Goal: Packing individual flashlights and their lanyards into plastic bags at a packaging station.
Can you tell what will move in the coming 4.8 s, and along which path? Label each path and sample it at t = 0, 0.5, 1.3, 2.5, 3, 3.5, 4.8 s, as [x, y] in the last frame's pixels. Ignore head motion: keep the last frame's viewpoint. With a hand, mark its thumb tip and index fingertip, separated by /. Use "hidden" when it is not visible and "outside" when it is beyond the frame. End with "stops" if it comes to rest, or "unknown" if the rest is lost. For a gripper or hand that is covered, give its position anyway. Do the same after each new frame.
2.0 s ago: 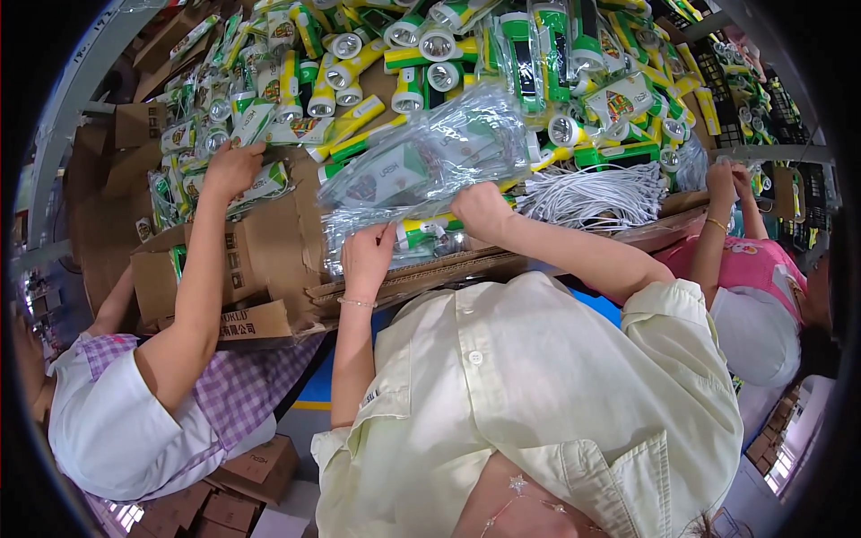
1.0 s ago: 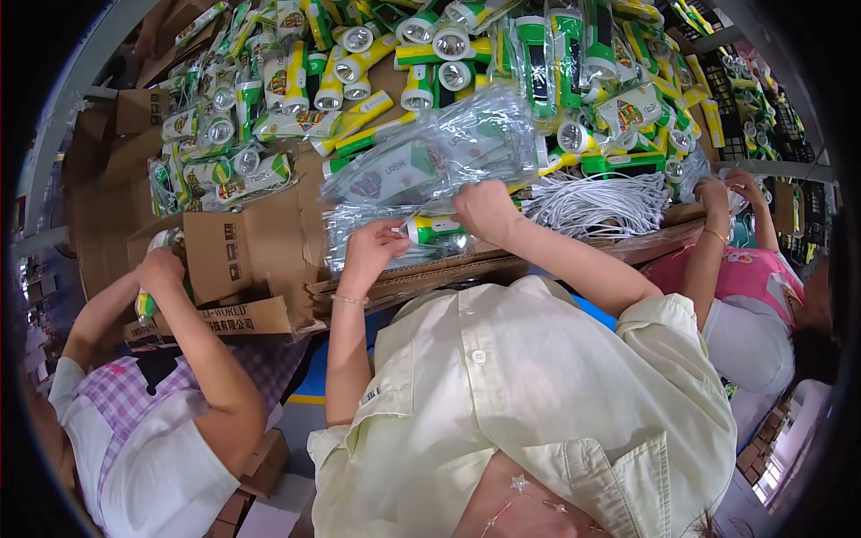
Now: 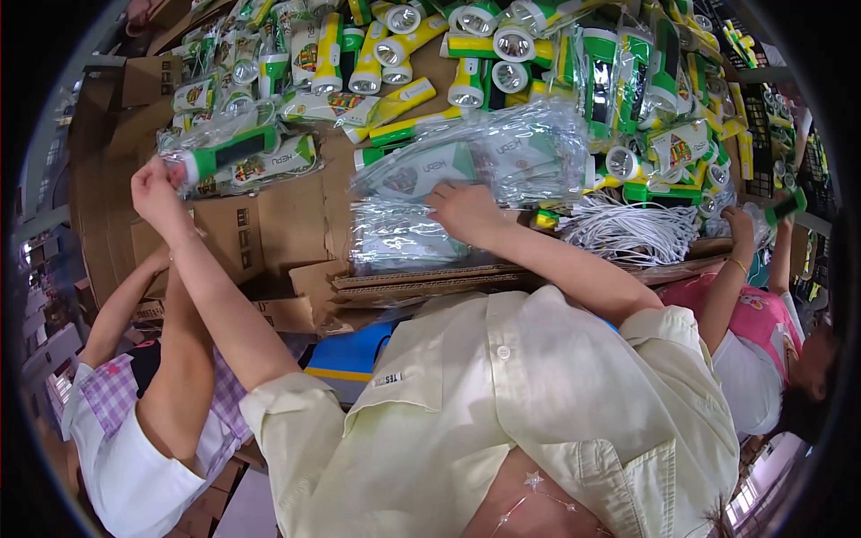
green and yellow flashlight: [226, 153] [234, 200] [234, 200] hidden hidden hidden hidden
clear printed plastic bag: [219, 149] [229, 198] [229, 198] hidden hidden hidden hidden
green and yellow flashlight: [492, 47] [492, 47] [492, 47] [455, 66] [462, 221] [469, 226] [447, 236]
clear printed plastic bag: [424, 175] [426, 217] [479, 252] [452, 232] [459, 248] [453, 241] [449, 244]
left hand: [164, 152]/[162, 156] [404, 219]/[406, 198] [430, 238]/[427, 231] [402, 214]/[393, 231] [421, 211]/[427, 209] [421, 224]/[419, 223] [421, 222]/[420, 229]
right hand: [437, 214]/[438, 205] [435, 213]/[428, 207] [513, 233]/[496, 226] [482, 83]/[476, 44] [465, 236]/[448, 205] [468, 237]/[462, 225] [450, 235]/[448, 229]

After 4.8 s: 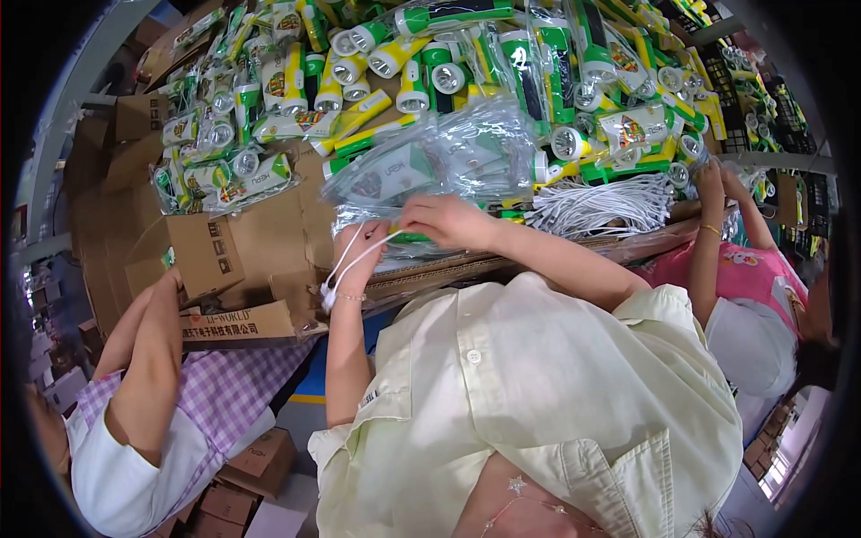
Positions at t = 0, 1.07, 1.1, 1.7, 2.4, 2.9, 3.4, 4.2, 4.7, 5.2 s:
green and yellow flashlight: [414, 234] [416, 230] [417, 230] [423, 231] [416, 228] [379, 213] [160, 152] [145, 205] stops
clear printed plastic bag: [420, 243] [419, 242] [420, 242] [420, 239] [412, 232] [379, 213] [157, 155] [145, 205] stops
white cord: [352, 256] [353, 244] [352, 243] [342, 249] [333, 238] [281, 197] [316, 198] stops
clear printed plastic bag: hidden hidden hidden hidden hidden hidden [379, 183] [403, 189] [435, 232] [404, 213]
left hand: [388, 224]/[389, 232] [384, 219]/[389, 225] [384, 219]/[389, 226] [381, 224]/[383, 223] [371, 221]/[369, 222] [292, 202]/[301, 208] [148, 184]/[151, 179] [401, 185]/[395, 177] [408, 230]/[401, 225] [346, 233]/[340, 238]
right hand: [412, 229]/[409, 223] [417, 219]/[407, 210] [416, 221]/[406, 212] [464, 222]/[462, 219] [419, 211]/[420, 202] [443, 168]/[442, 154] [382, 166]/[370, 163] [411, 173]/[409, 168] [485, 220]/[468, 218] [483, 177]/[477, 171]

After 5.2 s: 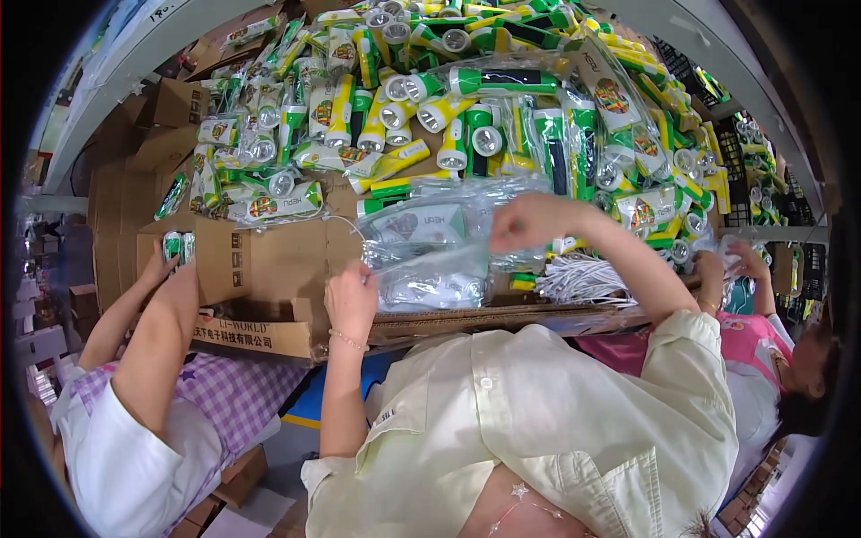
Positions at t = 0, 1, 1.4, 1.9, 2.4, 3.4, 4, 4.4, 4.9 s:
white cord: [355, 229] [355, 229] [355, 229] [355, 229] [313, 241] [408, 273] hidden hidden hidden
green and yellow flashlight: [445, 110] [472, 246] [444, 253] [439, 291] [454, 291] [439, 289] [333, 206] [234, 162] hidden
clear printed plastic bag: [430, 262] [442, 283] [443, 288] [442, 294] [454, 292] [437, 290] [328, 205] [232, 162] hidden
left hand: [372, 271]/[365, 275] [413, 258]/[412, 264] [413, 266]/[413, 283] [400, 289]/[405, 297] [403, 284]/[405, 287] [405, 278]/[405, 273] [252, 191]/[250, 197] [198, 165]/[180, 167] [397, 218]/[399, 202]
right hand: [507, 240]/[502, 233] [467, 266]/[457, 218] [470, 268]/[446, 244] [444, 276]/[434, 270] [352, 241]/[349, 235] [418, 274]/[418, 260] [452, 224]/[454, 211] [426, 220]/[420, 207] [420, 209]/[416, 203]

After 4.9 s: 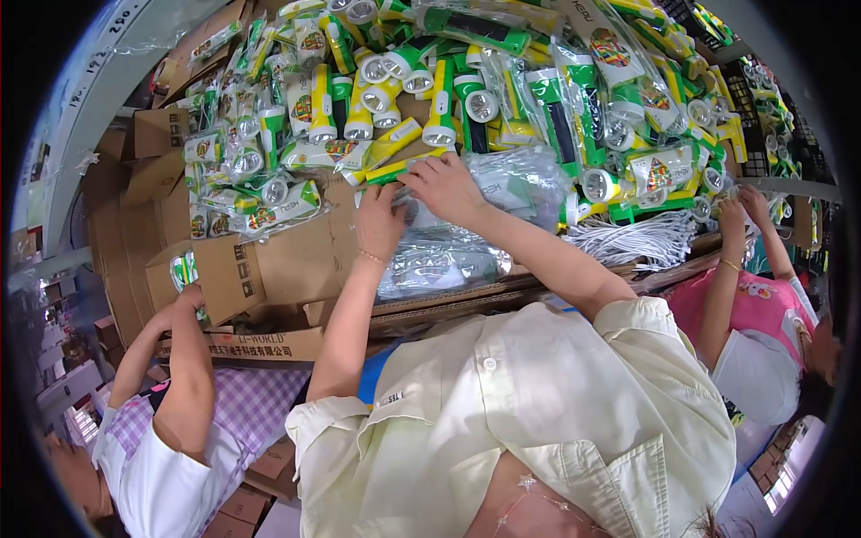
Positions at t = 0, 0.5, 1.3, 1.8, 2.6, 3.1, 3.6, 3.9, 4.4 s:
green and yellow flashlight: [440, 102] [440, 102] [440, 102] [440, 102] [430, 133] [460, 243] [467, 273] [470, 265] [453, 267]
clear printed plastic bag: [428, 204] [435, 205] [470, 283] [457, 266] [449, 252] [448, 271] [464, 276] [467, 269] [453, 271]
white cord: hidden hidden hidden hidden hidden hidden hidden [607, 235] [458, 293]
left hand: [397, 205]/[397, 189] [415, 224]/[407, 199] [457, 267]/[451, 263] [424, 256]/[417, 253] [401, 245]/[398, 257] [409, 257]/[415, 262] [417, 257]/[420, 259] [420, 252]/[421, 260] [421, 250]/[415, 255]
right hand: [419, 193]/[415, 188] [421, 209]/[417, 206] [494, 257]/[480, 262] [494, 252]/[480, 249] [441, 172]/[436, 124] [464, 258]/[444, 232] [554, 250]/[555, 243] [623, 232]/[625, 228] [444, 266]/[438, 260]

